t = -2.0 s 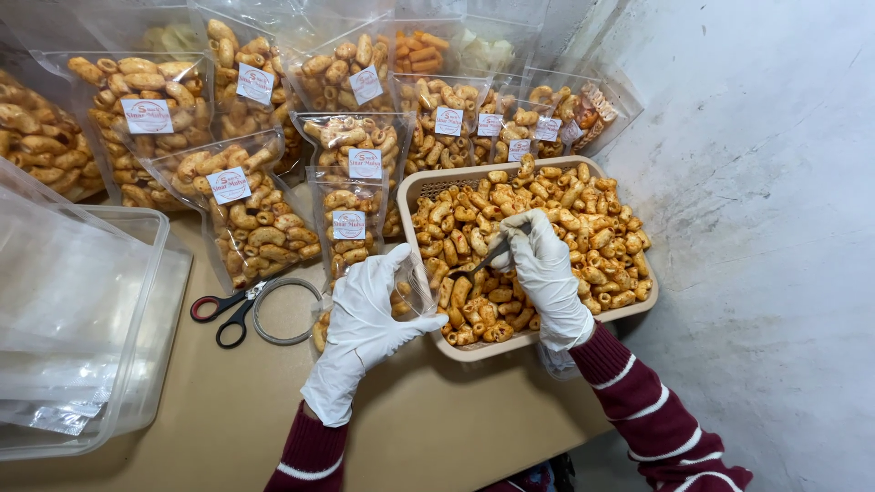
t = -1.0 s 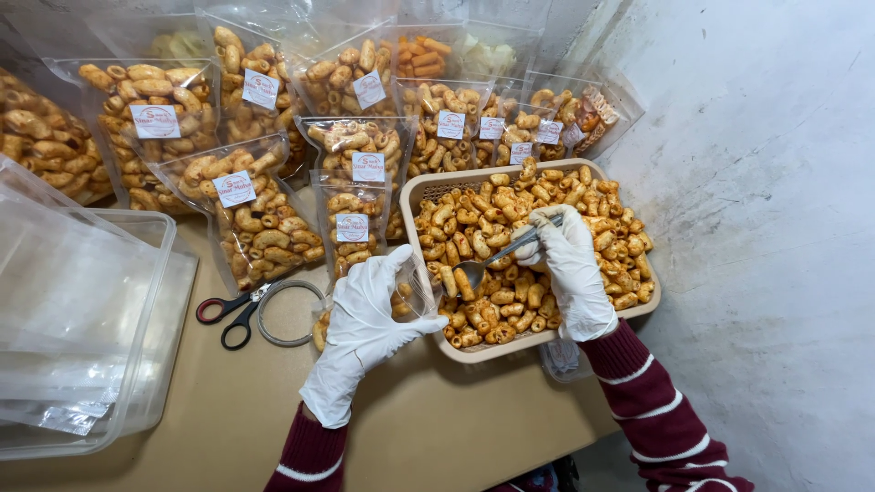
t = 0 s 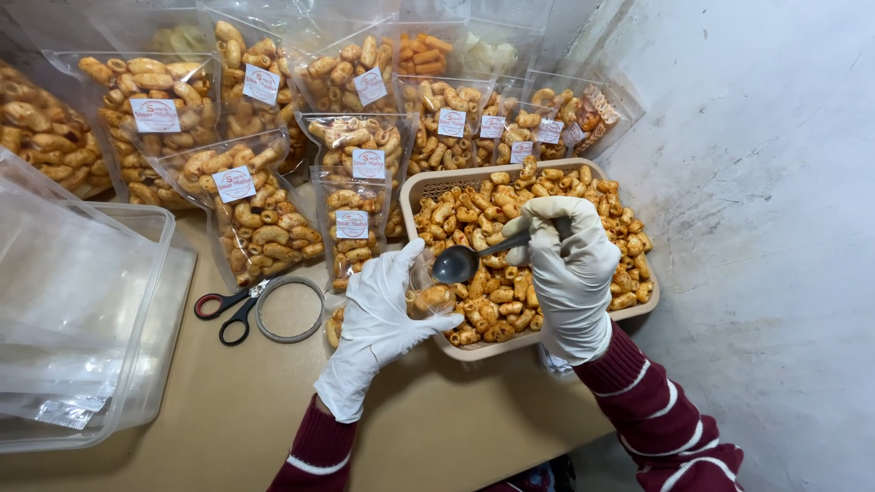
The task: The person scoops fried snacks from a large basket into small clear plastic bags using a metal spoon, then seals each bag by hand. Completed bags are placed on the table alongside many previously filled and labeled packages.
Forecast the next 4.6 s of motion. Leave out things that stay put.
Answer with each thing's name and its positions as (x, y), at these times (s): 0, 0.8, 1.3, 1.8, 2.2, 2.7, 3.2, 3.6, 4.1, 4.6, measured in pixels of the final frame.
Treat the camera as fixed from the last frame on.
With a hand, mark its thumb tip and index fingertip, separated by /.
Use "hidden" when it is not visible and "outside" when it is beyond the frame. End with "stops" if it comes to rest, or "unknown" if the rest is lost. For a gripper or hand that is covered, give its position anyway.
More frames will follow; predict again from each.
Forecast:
metal spoon: (492, 249) (507, 258) (513, 257) (497, 284) (504, 276) (548, 251) (504, 260) (488, 281) (478, 278) (538, 260)
small clear unlabeled snack bag: (418, 295) (418, 297) (389, 303) (393, 308) (393, 311) (404, 304) (407, 303) (408, 306) (414, 302) (396, 294)
left hand: (460, 318)/(421, 236) (460, 322)/(418, 238) (437, 320)/(388, 237) (440, 330)/(394, 243) (440, 332)/(396, 248) (449, 325)/(407, 242) (456, 323)/(409, 239) (455, 325)/(409, 239) (461, 325)/(411, 238) (448, 311)/(372, 220)
right hand: (531, 215)/(520, 216) (559, 239)/(545, 237) (540, 221)/(536, 225) (522, 240)/(521, 242) (541, 243)/(537, 241) (598, 208)/(601, 206) (544, 226)/(540, 223) (524, 246)/(513, 252) (526, 248)/(515, 249) (586, 249)/(585, 252)

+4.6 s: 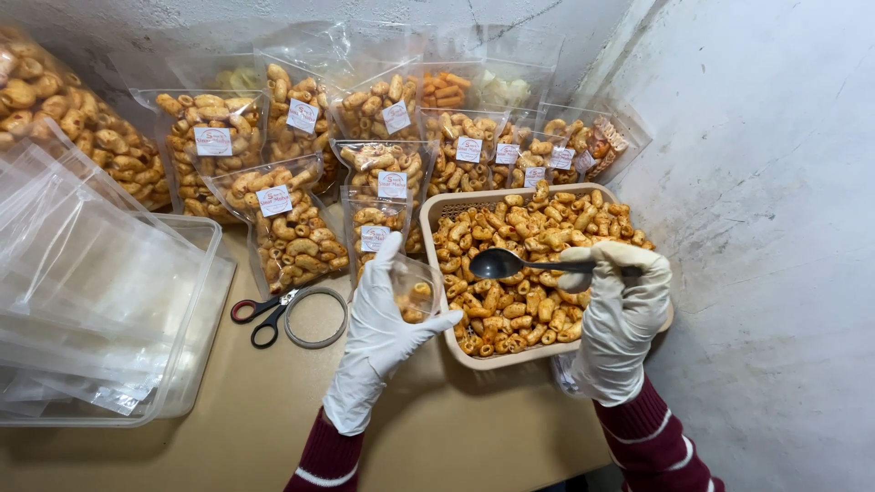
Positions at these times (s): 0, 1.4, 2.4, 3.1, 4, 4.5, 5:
metal spoon: (541, 265) (489, 334) stops
small clear unlabeled snack bag: (413, 298) (406, 298) (439, 266) (433, 267) (431, 276) (424, 290) (425, 311)
left hand: (460, 315)/(394, 231) (393, 262)/(388, 259) (420, 240)/(420, 230) (442, 216)/(453, 204) (406, 211)/(416, 202) (443, 246)/(430, 222) (449, 257)/(439, 237)
right hand: (587, 257)/(585, 258) (465, 279)/(486, 237) (457, 237)/(455, 232) (478, 226)/(470, 229) (450, 226)/(451, 231) (430, 242)/(433, 227) (435, 247)/(439, 240)

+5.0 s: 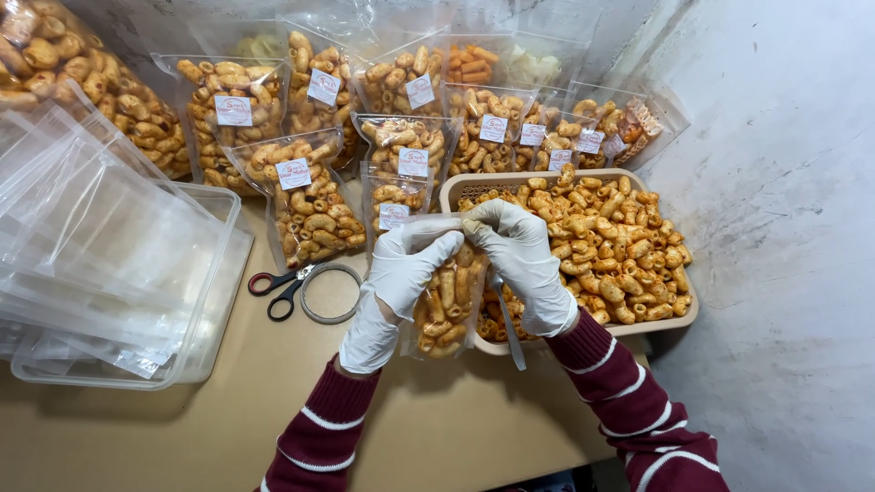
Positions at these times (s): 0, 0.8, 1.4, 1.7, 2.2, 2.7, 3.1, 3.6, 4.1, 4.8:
small clear unlabeled snack bag: (444, 291) (444, 293) (448, 285) (436, 285) (440, 261) (444, 262) (435, 270) (435, 266) (440, 262) (438, 243)
left hand: (472, 237)/(463, 215) (459, 241)/(446, 226) (459, 248)/(454, 228) (446, 243)/(439, 228) (448, 235)/(434, 211) (451, 241)/(443, 226) (451, 233)/(443, 218) (427, 216)/(423, 197) (433, 213)/(434, 204) (466, 276)/(413, 183)
right hand: (457, 226)/(461, 219) (449, 250)/(455, 234) (455, 245)/(459, 228) (442, 240)/(444, 201) (455, 231)/(459, 221) (452, 238)/(453, 229) (440, 233)/(441, 218) (439, 240)/(443, 224) (465, 222)/(478, 220) (460, 238)/(465, 227)

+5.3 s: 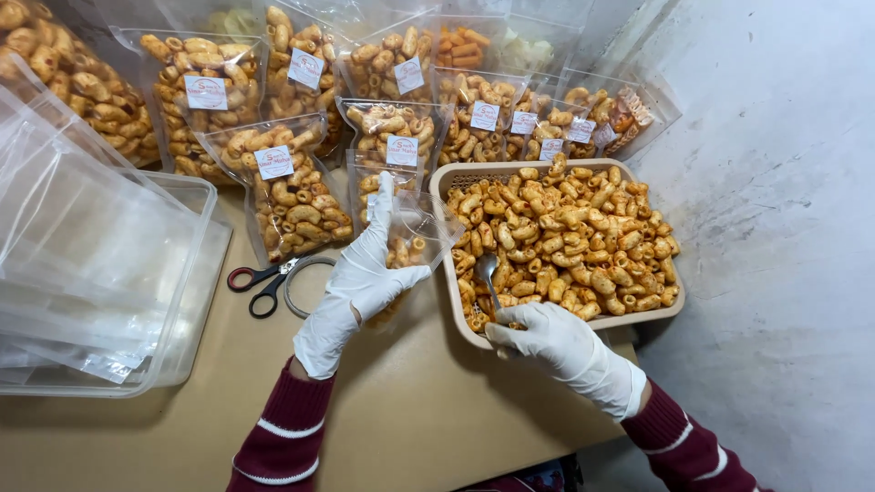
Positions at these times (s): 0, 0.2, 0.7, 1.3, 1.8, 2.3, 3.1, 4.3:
metal spoon: (494, 298) (510, 262) (510, 242) (512, 269) (536, 253) (551, 218) (513, 209) (496, 241)
small clear unlabeled snack bag: (407, 253) (413, 260) (413, 269) (409, 275) (414, 275) (420, 278) stops
left hand: (427, 273)/(388, 175) (436, 282)/(404, 181) (428, 295)/(413, 197) (425, 297)/(411, 201) (428, 299)/(415, 202) (435, 304)/(426, 212) (443, 293)/(427, 193) (457, 296)/(435, 196)
right hand: (497, 352)/(489, 333) (529, 282)/(514, 269) (543, 216)/(530, 216) (537, 234)/(526, 236) (575, 216)/(575, 216) (600, 172)/(606, 172) (566, 172)/(556, 179) (539, 201)/(522, 219)

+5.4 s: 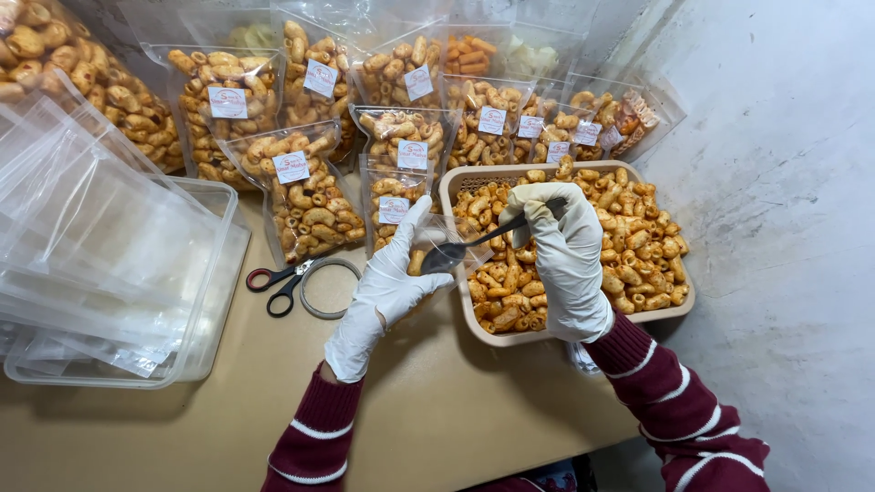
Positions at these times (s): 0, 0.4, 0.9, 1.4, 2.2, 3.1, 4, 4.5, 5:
metal spoon: (487, 236) (489, 229) (491, 226) (564, 214) (509, 309) stops
small clear unlabeled snack bag: (431, 267) (428, 285) (428, 287) (415, 296) (421, 282) (437, 288) (437, 286) (436, 286) (436, 295)
left hand: (453, 280)/(427, 193) (450, 273)/(417, 195) (442, 266)/(415, 203) (431, 273)/(408, 218) (441, 257)/(409, 199) (455, 253)/(443, 224) (423, 218)/(425, 219) (436, 226)/(430, 221) (425, 222)/(427, 220)
right hand: (531, 190)/(519, 203) (531, 192)/(521, 200) (538, 185)/(526, 194) (625, 200)/(610, 202) (537, 295)/(547, 250) (461, 250)/(461, 241) (458, 229)/(460, 227) (452, 234)/(453, 234) (445, 239)/(446, 230)

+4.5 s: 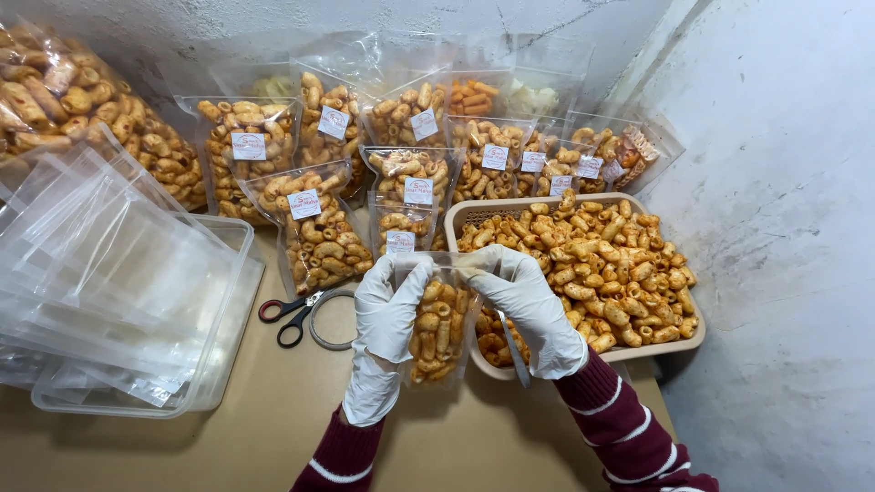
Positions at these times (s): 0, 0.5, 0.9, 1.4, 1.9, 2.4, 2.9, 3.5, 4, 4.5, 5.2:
metal spoon: (513, 344) (513, 344) (513, 344) (513, 344) (509, 323) (523, 281) (527, 292) (540, 288) (574, 254) (503, 241) (489, 248)
small clear unlabeled snack bag: (437, 320) (437, 328) (429, 318) (433, 311) (412, 324) (413, 328) (417, 334) (421, 331) (425, 333) (428, 347) (423, 342)
left hand: (438, 261)/(433, 256) (427, 257)/(430, 255) (406, 257)/(432, 255) (446, 323)/(417, 239) (436, 315)/(414, 279) (442, 326)/(417, 285) (443, 326)/(420, 284) (442, 324)/(422, 284) (453, 335)/(439, 289) (455, 337)/(445, 286) (451, 322)/(441, 270)
right hand: (452, 270)/(453, 269) (446, 274)/(447, 265) (460, 270)/(467, 277) (462, 272)/(465, 261) (516, 361)/(514, 356) (539, 258)/(529, 265) (555, 262)/(545, 271) (580, 259)/(574, 263) (621, 214)/(618, 216) (529, 185)/(522, 202) (518, 200)/(512, 224)

